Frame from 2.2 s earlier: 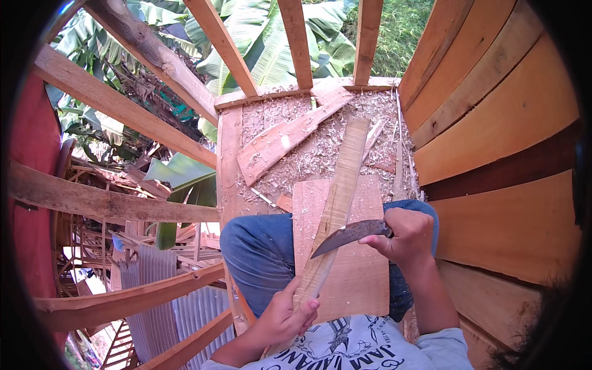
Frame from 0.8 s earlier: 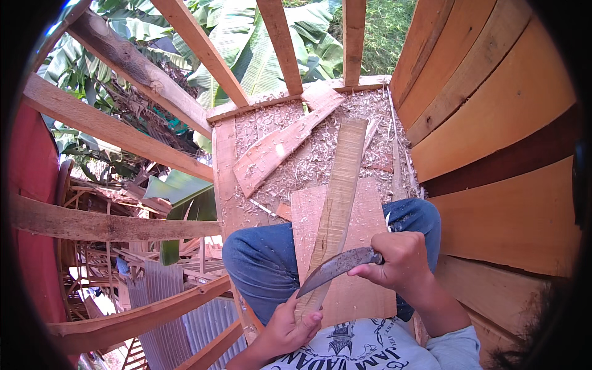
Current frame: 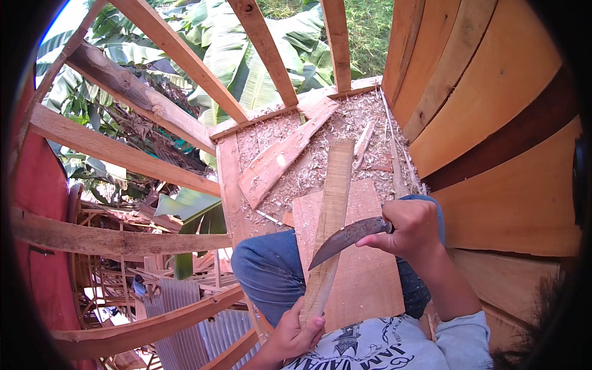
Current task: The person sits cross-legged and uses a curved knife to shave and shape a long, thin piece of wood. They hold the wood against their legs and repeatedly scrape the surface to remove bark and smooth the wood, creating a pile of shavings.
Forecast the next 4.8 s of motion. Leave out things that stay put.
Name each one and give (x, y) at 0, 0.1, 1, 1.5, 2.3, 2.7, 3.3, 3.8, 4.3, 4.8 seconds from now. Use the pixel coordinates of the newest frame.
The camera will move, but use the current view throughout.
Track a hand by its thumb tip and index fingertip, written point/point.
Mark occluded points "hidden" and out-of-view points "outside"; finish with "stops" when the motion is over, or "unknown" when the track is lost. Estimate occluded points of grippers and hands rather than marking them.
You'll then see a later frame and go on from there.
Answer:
long thin piece of wood: (327, 245) (345, 261) (320, 251) (355, 264) (319, 258) (321, 249) (325, 245) (329, 254) (325, 248) (330, 253)
curved knife: (361, 229) (391, 161) (406, 180) (412, 138) (408, 187) (353, 256) (353, 261) (374, 197) (333, 263) (337, 270)
left hand: (320, 317)/(322, 312) (335, 330)/(330, 322) (311, 319)/(316, 316) (325, 328)/(326, 318) (309, 318)/(312, 318) (314, 319)/(319, 315) (303, 319)/(318, 321) (311, 320)/(325, 323) stops
right hand: (356, 242)/(398, 227) (387, 172)/(417, 184) (404, 194)/(427, 206) (405, 157)/(432, 177) (405, 200)/(424, 208) (345, 270)/(392, 248) (352, 274)/(402, 257) (365, 213)/(411, 201) (338, 259)/(378, 246) (339, 277)/(376, 253)

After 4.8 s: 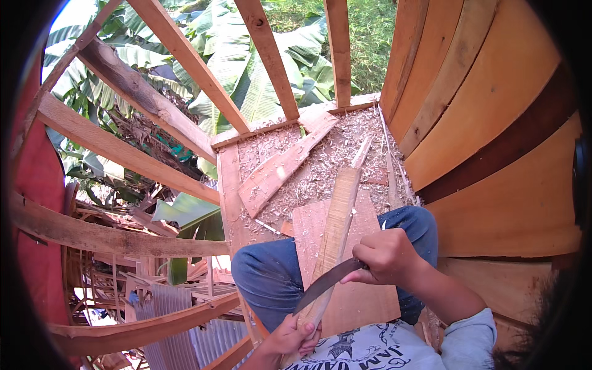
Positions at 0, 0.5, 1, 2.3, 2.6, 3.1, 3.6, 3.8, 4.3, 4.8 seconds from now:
long thin piece of wood: (328, 259) (328, 260) (330, 255) (337, 257) (336, 261) (327, 248) (338, 263) stops
curved knife: (337, 274) (350, 231) (355, 202) (372, 193) (399, 164) (353, 239) (376, 203) (369, 205) (350, 247) (350, 255)
left hand: (309, 324)/(320, 327) (308, 316)/(321, 322) (309, 310)/(319, 321) (317, 311)/(326, 320) (316, 315)/(321, 324) (316, 306)/(320, 305) (324, 324)/(330, 310) stops
right hand: (338, 280)/(373, 258) (350, 241)/(379, 234) (350, 225)/(378, 220) (372, 205)/(384, 210) (404, 176)/(407, 196) (353, 250)/(372, 247) (371, 213)/(404, 205) (363, 217)/(395, 208) (354, 244)/(382, 232) (354, 254)/(383, 239)

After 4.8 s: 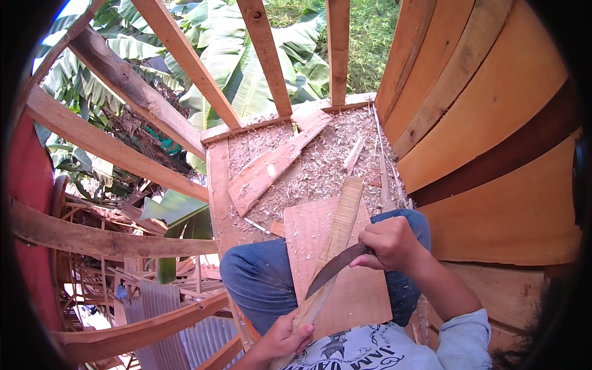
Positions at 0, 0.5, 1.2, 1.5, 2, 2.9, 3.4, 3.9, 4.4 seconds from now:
long thin piece of wood: (328, 265) (332, 263) (330, 267) (342, 269) (352, 269) (344, 255) (342, 248) (338, 248) (333, 247)
curved knife: (343, 259) (379, 213) (360, 251) (382, 211) (348, 286) (363, 231) (349, 245) (348, 227) (351, 213)
left hand: (312, 325)/(319, 316) (303, 326)/(308, 331) (324, 313)/(321, 318) (335, 322)/(331, 323) (335, 323)/(330, 319) (328, 314)/(327, 310) (330, 311)/(326, 308) (325, 306)/(323, 306) (324, 312)/(322, 310)
right hand: (348, 258)/(377, 243) (372, 233)/(354, 241) (355, 263)/(359, 264) (382, 225)/(397, 231) (351, 289)/(380, 275) (359, 245)/(375, 241) (346, 256)/(363, 244) (345, 234)/(360, 236) (351, 230)/(357, 233)

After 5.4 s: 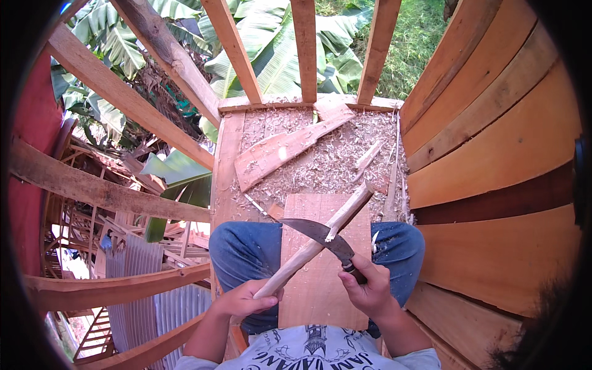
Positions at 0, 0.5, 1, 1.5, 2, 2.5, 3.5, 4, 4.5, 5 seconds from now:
long thin piece of wood: (305, 254) (308, 250) (309, 249) (303, 248) (307, 247) (309, 249) (309, 245) (308, 243) stops
curved knife: (333, 242) (332, 235) (314, 263) (343, 240) (304, 267) (313, 259) (338, 234) (342, 223) (346, 215) (348, 207)
left hand: (277, 302)/(280, 300) (282, 290)/(277, 293) (282, 290)/(275, 293) (281, 290)/(273, 293) (283, 290)/(276, 290) (285, 292)/(278, 288) (286, 300)/(279, 288) stops
right hand: (337, 275)/(344, 256) (331, 268)/(334, 255) (337, 278)/(333, 268) (341, 271)/(346, 259) (329, 283)/(324, 275) (336, 276)/(331, 267) (339, 270)/(334, 265) (337, 267)/(331, 260) (348, 251)/(339, 246) (346, 250)/(339, 244)

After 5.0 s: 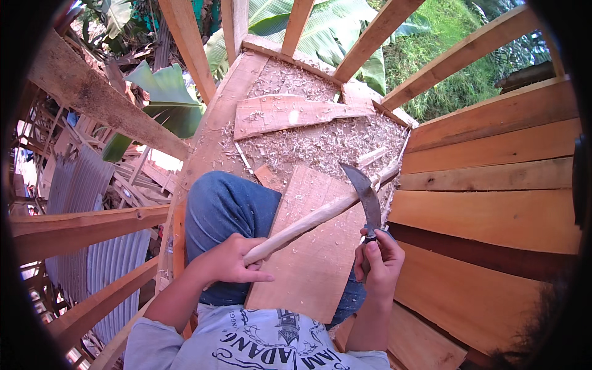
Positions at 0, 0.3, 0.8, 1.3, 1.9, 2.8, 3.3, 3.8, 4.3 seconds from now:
long thin piece of wood: (309, 222) (314, 226) (312, 223) (313, 236) (323, 247) (313, 243) (326, 254) (330, 252) (331, 252)
curved knife: (370, 205) (424, 203) (392, 231) (367, 227) (364, 239) (362, 250) (370, 254) (350, 271) (353, 270)
left hand: (270, 280)/(261, 264) (271, 282)/(260, 266) (270, 271)/(263, 263) (268, 278)/(261, 277) (277, 294)/(266, 296) (275, 294)/(267, 294) (277, 307)/(273, 300) (279, 306)/(276, 298) (280, 314)/(279, 304)
right hand: (355, 247)/(346, 238) (390, 236)/(378, 230) (367, 262)/(370, 253) (355, 257)/(363, 250) (354, 266)/(362, 258) (359, 272)/(363, 270) (378, 267)/(384, 273) (367, 280)/(376, 286) (368, 279)/(379, 284)

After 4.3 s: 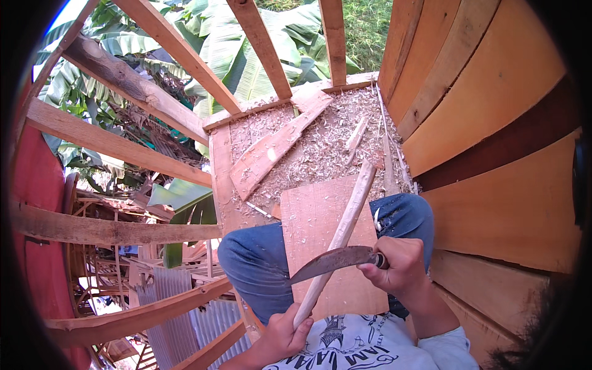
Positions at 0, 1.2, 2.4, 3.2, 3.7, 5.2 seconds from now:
long thin piece of wood: (336, 248) (279, 245) (312, 254) (318, 256) (302, 255) (300, 251)
curved knife: (344, 257) (358, 217) (343, 236) (355, 225) (356, 230) (375, 221)
left hand: (310, 320)/(308, 311) (275, 305)/(290, 309) (296, 321)/(306, 323) (296, 320)/(310, 324) (283, 315)/(301, 320) (278, 306)/(298, 318)
right hand: (358, 260)/(390, 255) (362, 233)/(388, 239) (346, 245)/(387, 240) (356, 237)/(397, 234) (366, 240)/(396, 243) (376, 237)/(398, 243)

